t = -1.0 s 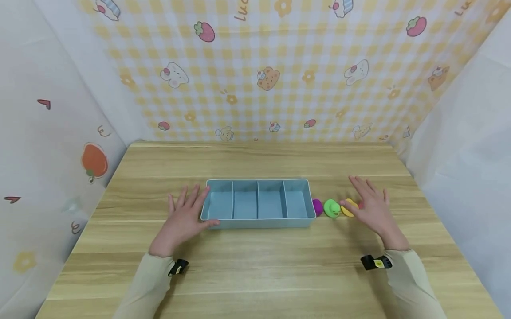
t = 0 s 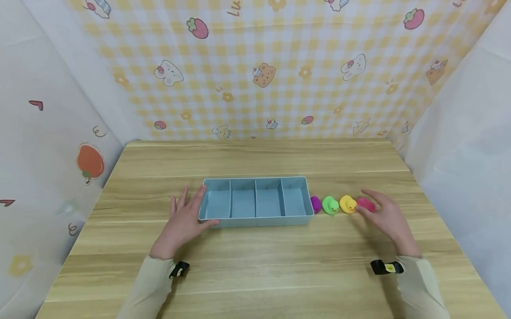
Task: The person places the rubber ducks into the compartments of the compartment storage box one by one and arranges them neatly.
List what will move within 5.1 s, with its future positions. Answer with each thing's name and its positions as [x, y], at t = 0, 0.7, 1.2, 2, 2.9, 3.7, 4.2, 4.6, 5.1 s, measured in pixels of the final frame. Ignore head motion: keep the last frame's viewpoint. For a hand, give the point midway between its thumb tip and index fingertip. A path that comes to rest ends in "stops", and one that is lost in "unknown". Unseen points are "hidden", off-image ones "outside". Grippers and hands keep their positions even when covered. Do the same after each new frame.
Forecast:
pink rubber duck: [366, 206] [366, 207] [366, 206] [366, 200] [351, 196] [336, 194] [329, 192] [322, 193] [310, 192]
right hand: [358, 200] [365, 208] [366, 208] [367, 202] [352, 198] [336, 195] [327, 194] [320, 194] [307, 193]

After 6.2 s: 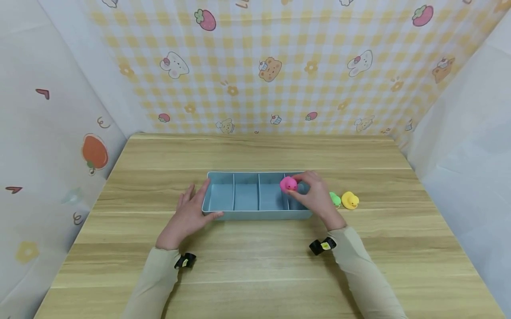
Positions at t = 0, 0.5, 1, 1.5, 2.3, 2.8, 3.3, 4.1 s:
pink rubber duck: [289, 184] [279, 187] [269, 187] [256, 186] [236, 182] [222, 187] [219, 191] [218, 197]
right hand: [286, 187] [276, 189] [265, 190] [252, 188] [230, 185] [216, 189] [212, 195] [215, 200]

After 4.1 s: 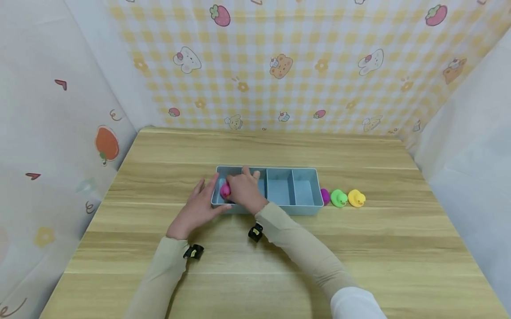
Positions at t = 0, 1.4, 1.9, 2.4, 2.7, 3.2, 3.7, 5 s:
right hand: [223, 193] [237, 183] [255, 182] [275, 178] [286, 178] [299, 180] [317, 181] [353, 196]

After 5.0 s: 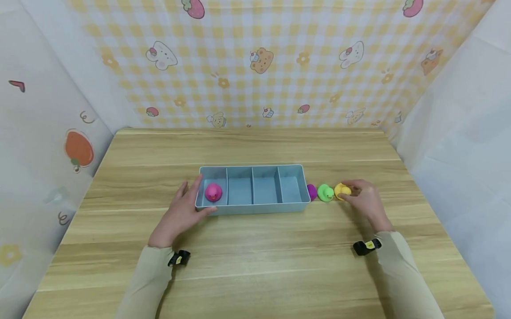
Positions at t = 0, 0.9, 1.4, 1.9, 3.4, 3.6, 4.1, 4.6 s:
yellow rubber duck: [343, 191] [343, 189] [342, 182] [338, 176] [295, 176] [290, 176] [274, 179] [258, 181]
right hand: [339, 190] [342, 191] [341, 183] [337, 177] [293, 178] [286, 177] [271, 181] [255, 183]

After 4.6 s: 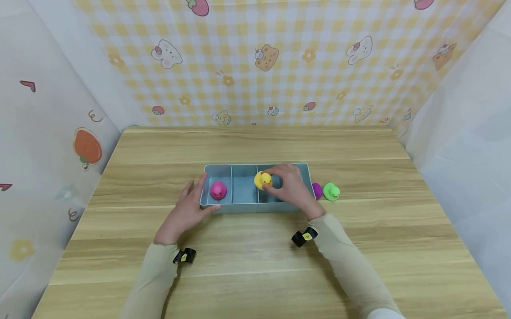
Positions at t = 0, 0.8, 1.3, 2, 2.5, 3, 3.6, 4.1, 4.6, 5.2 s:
yellow rubber duck: [263, 180] [244, 184] stops
right hand: [259, 182] [239, 186] [238, 189] [236, 185] [240, 181] [259, 177] [298, 176] [322, 182] [327, 188] [328, 194]

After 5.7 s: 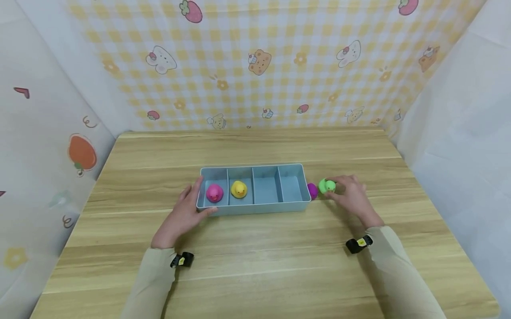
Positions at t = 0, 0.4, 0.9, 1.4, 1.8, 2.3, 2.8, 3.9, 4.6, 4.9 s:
green rubber duck: [327, 186] [323, 178] [310, 176] [294, 178] [280, 180] [269, 182] [265, 186] stops
right hand: [324, 188] [322, 180] [307, 177] [289, 180] [276, 182] [265, 184] [260, 187] [259, 190] [274, 181] [283, 180]

